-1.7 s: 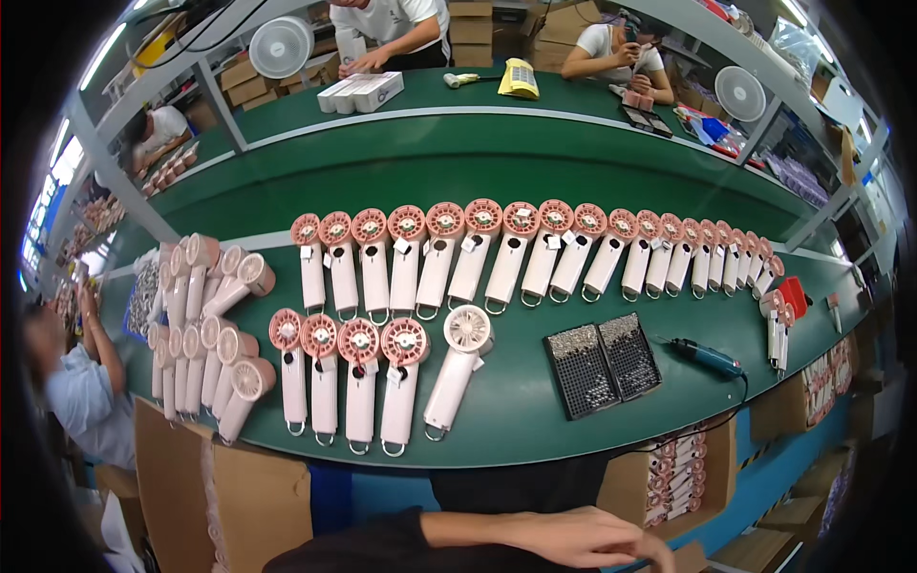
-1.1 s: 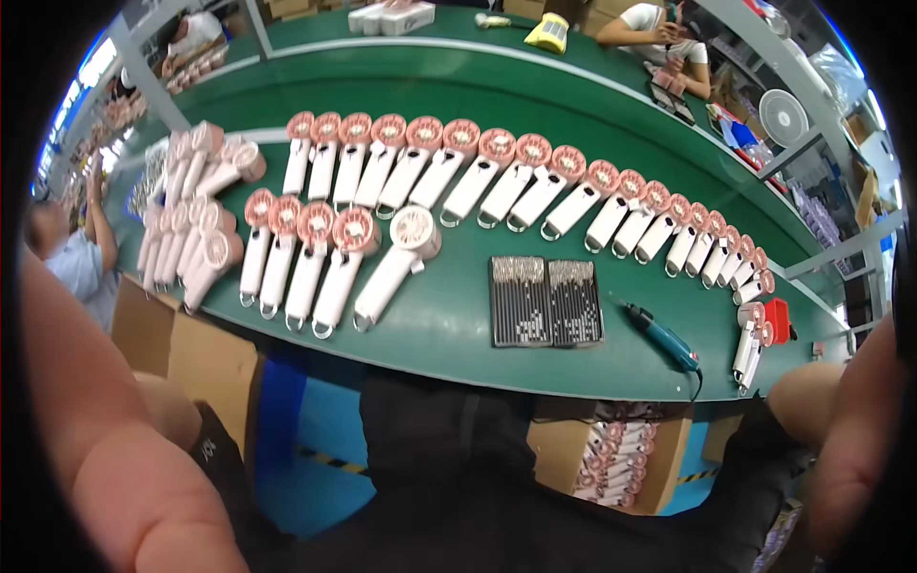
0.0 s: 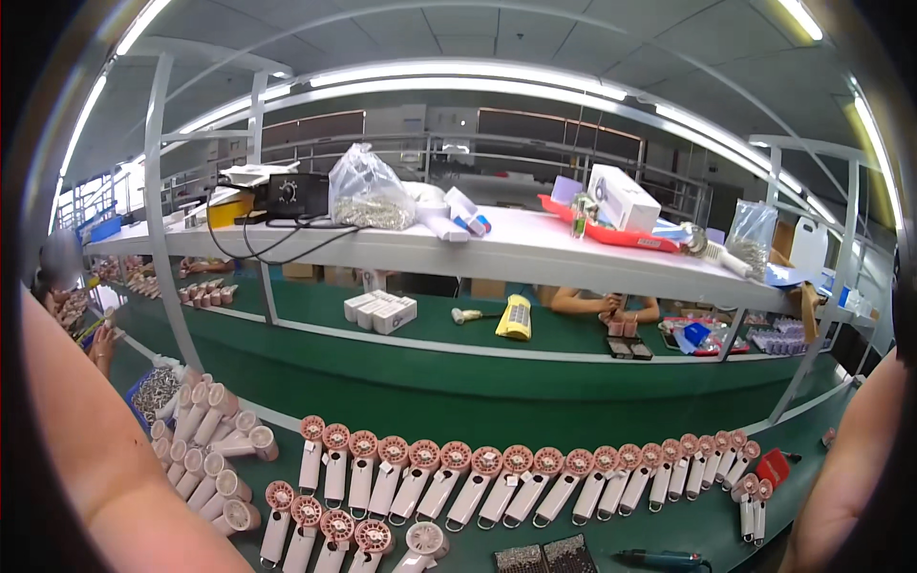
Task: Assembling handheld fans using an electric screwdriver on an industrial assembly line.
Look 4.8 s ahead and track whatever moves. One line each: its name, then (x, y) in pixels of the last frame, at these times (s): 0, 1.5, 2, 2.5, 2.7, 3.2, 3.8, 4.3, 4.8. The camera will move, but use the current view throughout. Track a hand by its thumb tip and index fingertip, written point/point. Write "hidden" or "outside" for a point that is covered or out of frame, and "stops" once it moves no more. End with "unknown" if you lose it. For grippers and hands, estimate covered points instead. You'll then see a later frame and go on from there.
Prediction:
teal electric screwdriver: (662, 560) outside (714, 567) (670, 568) (677, 563) (661, 554) (680, 560) outside (612, 572)
pink and white handheld fan: (418, 556) (418, 556) (418, 556) (418, 556) (418, 556) (412, 561) outside outside (446, 571)
left hand: (290, 344)/(153, 172) outside/(680, 564) outside outside outside outside/(391, 562) outside outside outside
right hand: (796, 250)/(815, 105) outside/(695, 564) (699, 553)/(712, 541) (651, 552)/(656, 550) (664, 549)/(669, 545) (642, 543)/(645, 547) (677, 547)/(676, 544) (660, 561)/(649, 555) outside/(620, 547)

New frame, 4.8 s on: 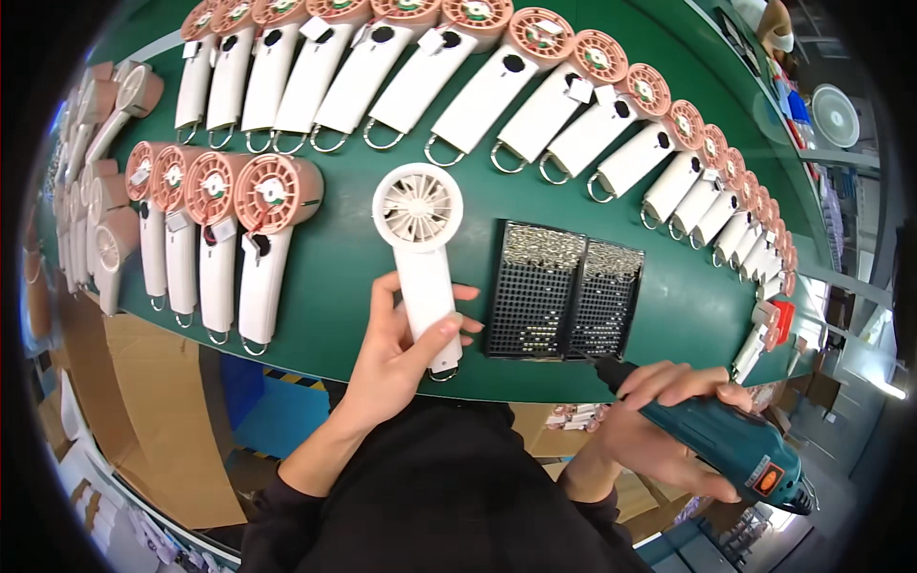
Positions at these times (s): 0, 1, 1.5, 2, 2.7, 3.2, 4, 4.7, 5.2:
teal electric screwdriver: (709, 433) (705, 403) (700, 414) (652, 486) (613, 478) (619, 460) (551, 493) (558, 497) (687, 465)
pink and white handheld fan: (424, 266) (427, 263) (432, 263) (440, 261) (439, 259) (439, 260) (445, 261) (444, 257) (430, 279)
left hand: (453, 320)/(430, 279) (457, 316)/(438, 285) (457, 322)/(449, 277) (465, 320)/(451, 273) (464, 321)/(454, 278) (464, 320)/(454, 278) (471, 320)/(456, 275) (467, 319)/(455, 275) (448, 341)/(427, 305)
right hand: (728, 503)/(734, 381) (712, 479)/(695, 338) (711, 499)/(721, 354) (667, 572)/(695, 451) (640, 561)/(632, 435) (651, 544)/(640, 414) (543, 567)/(583, 459) (512, 518)/(565, 463) (693, 448)/(713, 414)

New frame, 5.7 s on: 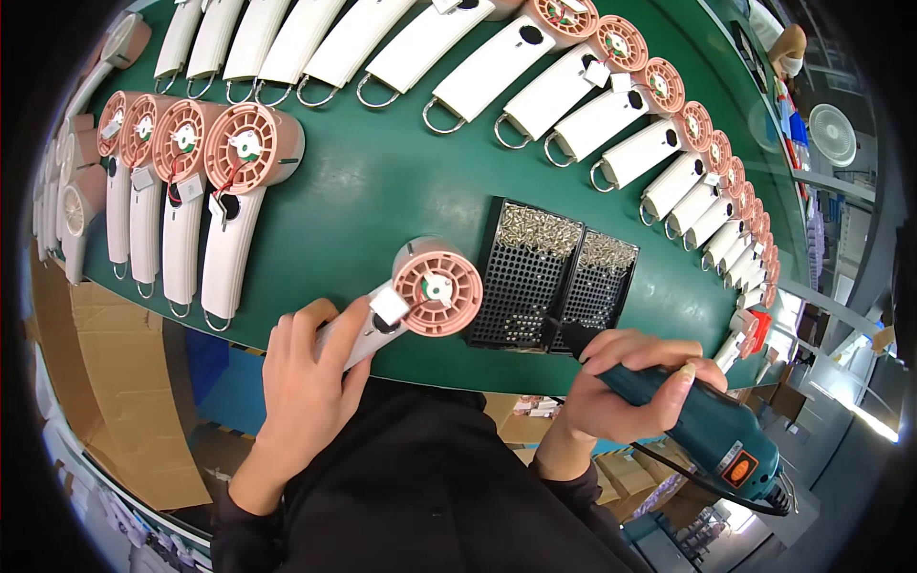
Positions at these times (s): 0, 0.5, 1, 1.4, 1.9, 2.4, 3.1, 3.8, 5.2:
teal electric screwdriver: (688, 415) (691, 414) (654, 501) (588, 512) (560, 513) (678, 434) (671, 446) (561, 537) (709, 422)
pink and white handheld fan: (384, 315) (393, 315) (402, 317) (404, 319) (408, 318) (396, 316) (399, 325) (406, 335) (390, 329)
left hand: (360, 352)/(360, 296) (366, 357)/(387, 311) (366, 361)/(428, 322) (369, 362)/(428, 323) (372, 365)/(431, 325) (365, 357)/(414, 299) (365, 366)/(416, 319) (370, 371)/(421, 327) (362, 375)/(400, 324)
right hand: (689, 376)/(695, 361) (696, 376)/(702, 358) (679, 521)/(711, 452) (565, 498)/(595, 435) (454, 476)/(548, 422) (681, 403)/(695, 374) (679, 417)/(680, 388) (564, 544)/(598, 460) (714, 385)/(715, 376)

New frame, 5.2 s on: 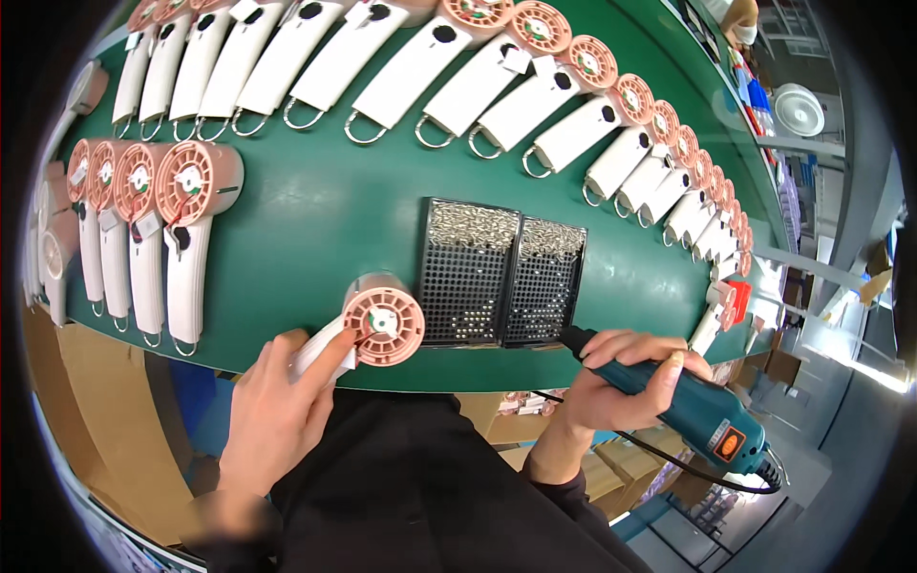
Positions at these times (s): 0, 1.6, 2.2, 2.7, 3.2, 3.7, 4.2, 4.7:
teal electric screwdriver: (681, 401) (685, 422) (569, 511) (562, 455) (597, 369) (624, 358) (635, 353) (647, 360)
pink and white handheld fan: (341, 338) (349, 335) (351, 342) (351, 339) (358, 339) (313, 347) (51, 332) hidden
left hand: (322, 386)/(348, 332) (328, 387)/(361, 329) (327, 384)/(367, 330) (327, 381)/(366, 326) (351, 369)/(376, 314) (331, 357)/(293, 290) (123, 292)/(102, 222) unknown
right hand: (680, 361)/(682, 352) (708, 402)/(707, 378) (581, 532)/(614, 470) (501, 383)/(535, 345) (503, 332)/(536, 300) (731, 375)/(698, 355) (704, 332)/(686, 332) (694, 336)/(682, 338)

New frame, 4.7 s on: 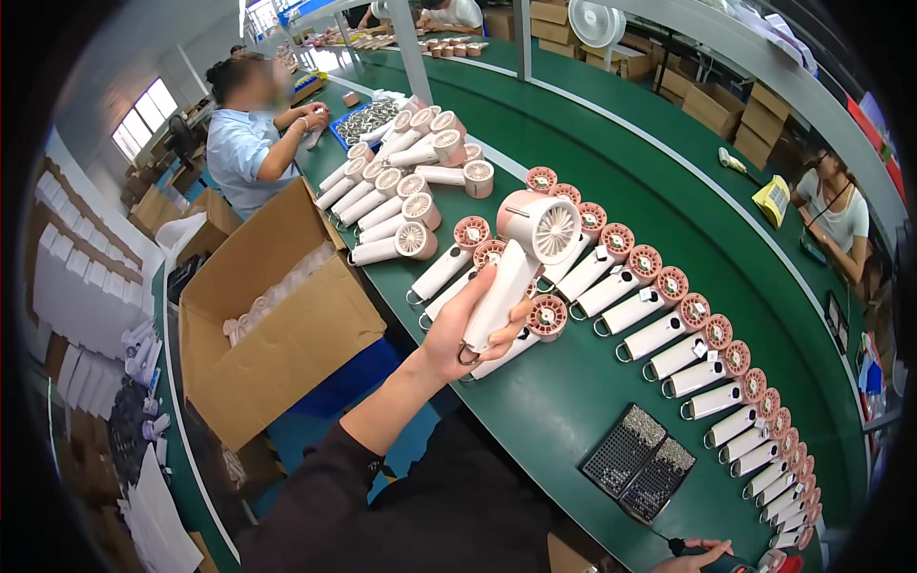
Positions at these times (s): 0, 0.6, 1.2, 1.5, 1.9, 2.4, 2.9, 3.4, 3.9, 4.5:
teal electric screwdriver: (693, 553) (670, 555) (695, 558) (687, 557) (692, 550) outside outside outside outside (692, 569)
pink and white handheld fan: (513, 275) (497, 274) (601, 319) (635, 363) (705, 461) (718, 538) (733, 562) (746, 571) stops
left hand: (488, 263)/(532, 277) (478, 262)/(528, 276) (562, 307)/(600, 330) (609, 368)/(617, 361) (671, 481)/(683, 441) (696, 545)/(713, 520) (730, 572)/(742, 537) (730, 556)/(739, 541) (521, 367)/(520, 352) (524, 379)/(514, 352)
right hand: (732, 539)/(724, 543) (724, 543)/(710, 546) (707, 547)/(702, 541) (699, 548)/(694, 542) (701, 541)/(690, 538) outside outside outside outside/(695, 567) (707, 549)/(708, 540)

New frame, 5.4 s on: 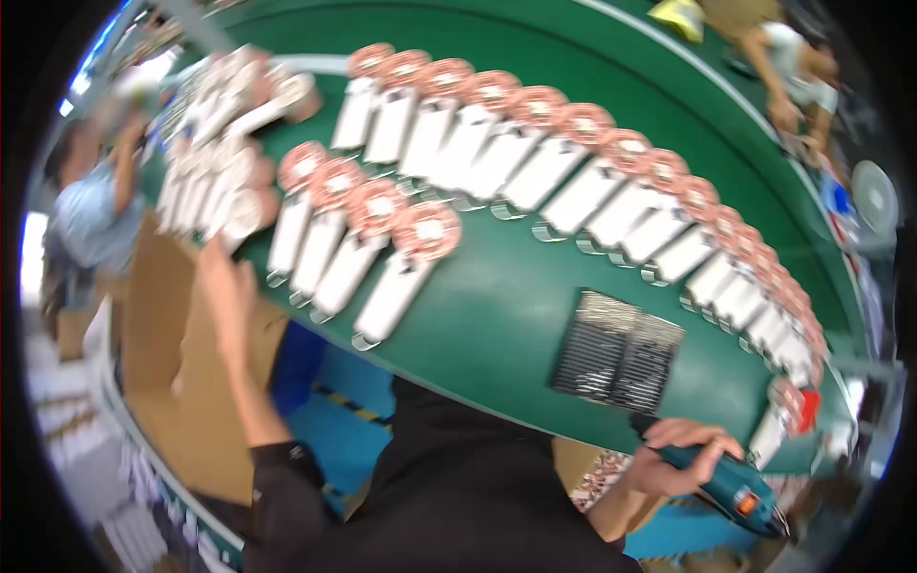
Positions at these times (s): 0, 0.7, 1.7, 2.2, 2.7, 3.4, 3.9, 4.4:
teal electric screwdriver: (714, 476) (714, 485) (695, 457) (691, 456) (640, 483) (617, 467) (667, 502) (666, 387)
pink and white handheld fan: (241, 222) (303, 263) (525, 313) (526, 315) (521, 317) (518, 313) (533, 315) (522, 329)
left hand: (236, 262)/(218, 230) (334, 308)/(313, 269) (525, 362)/(514, 319) (527, 369)/(515, 323) (530, 372)/(516, 323) (532, 372)/(518, 324) (520, 367)/(512, 325) (505, 345)/(498, 305)
right hand: (724, 448)/(720, 438) (714, 455)/(724, 448) (694, 427)/(703, 418) (687, 424)/(694, 418) (645, 503)/(673, 461) (590, 461)/(622, 442) (628, 490)/(659, 463) (648, 360)/(654, 355)

